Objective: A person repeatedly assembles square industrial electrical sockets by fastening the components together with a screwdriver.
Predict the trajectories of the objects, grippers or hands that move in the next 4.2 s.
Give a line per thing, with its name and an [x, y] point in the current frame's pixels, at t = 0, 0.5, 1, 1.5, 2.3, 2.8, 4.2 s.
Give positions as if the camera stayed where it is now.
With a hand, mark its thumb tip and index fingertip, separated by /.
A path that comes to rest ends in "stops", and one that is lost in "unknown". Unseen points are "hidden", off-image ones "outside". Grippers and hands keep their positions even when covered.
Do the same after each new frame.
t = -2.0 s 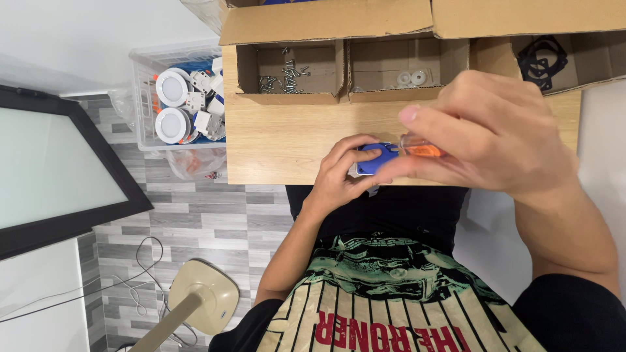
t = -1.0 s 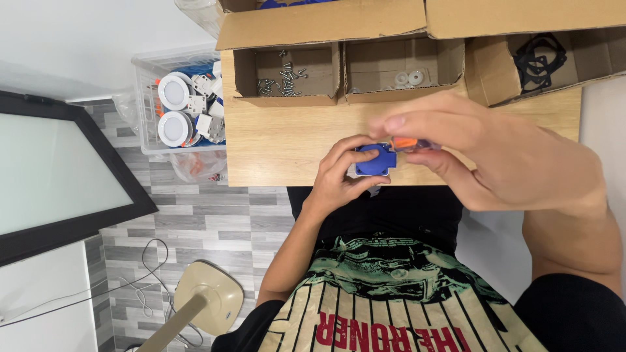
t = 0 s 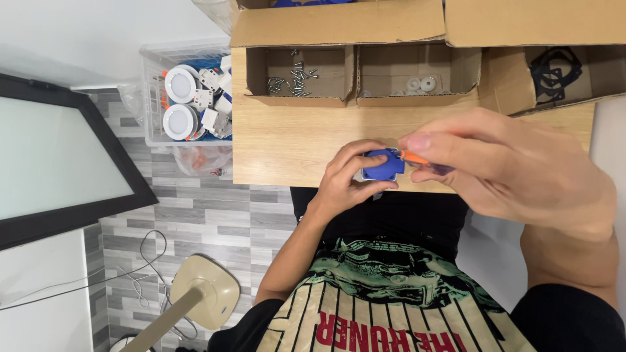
orange-handled screwdriver: [417, 159] [415, 155] [459, 143] [357, 68] [365, 75] [458, 118] [526, 176]
small metal screw: hidden hidden hidden hidden [282, 57] [310, 95] [375, 182]
left hand: [397, 189]/[383, 160] [402, 179]/[382, 157] [403, 179]/[381, 159] [403, 179]/[381, 160] [399, 175]/[386, 156] [357, 162]/[334, 135] [379, 194]/[365, 164]
right hand: [455, 154]/[420, 145] [406, 168]/[424, 138] [450, 151]/[453, 123] [365, 81]/[390, 74] [371, 81]/[404, 71] [477, 129]/[544, 121] [591, 187]/[557, 147]

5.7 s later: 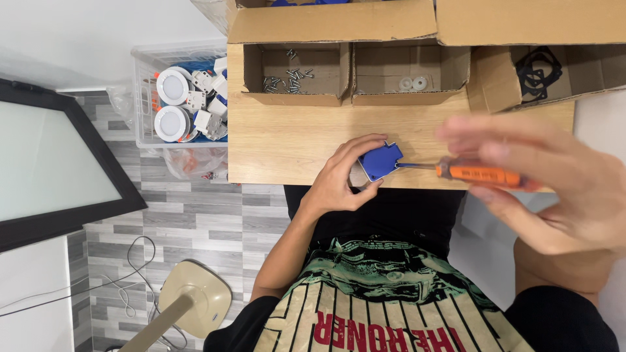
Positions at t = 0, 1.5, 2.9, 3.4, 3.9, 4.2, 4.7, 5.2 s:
orange-handled screwdriver: [465, 171] [458, 182] [453, 177] [456, 175] [451, 177] [452, 165] [449, 174] [452, 170]
right hand: [478, 191]/[482, 149] [449, 207]/[459, 159] [430, 188]/[463, 156] [444, 192]/[466, 156] [467, 197]/[458, 161] [435, 176]/[458, 143] [464, 185]/[444, 156] [467, 187]/[452, 144]

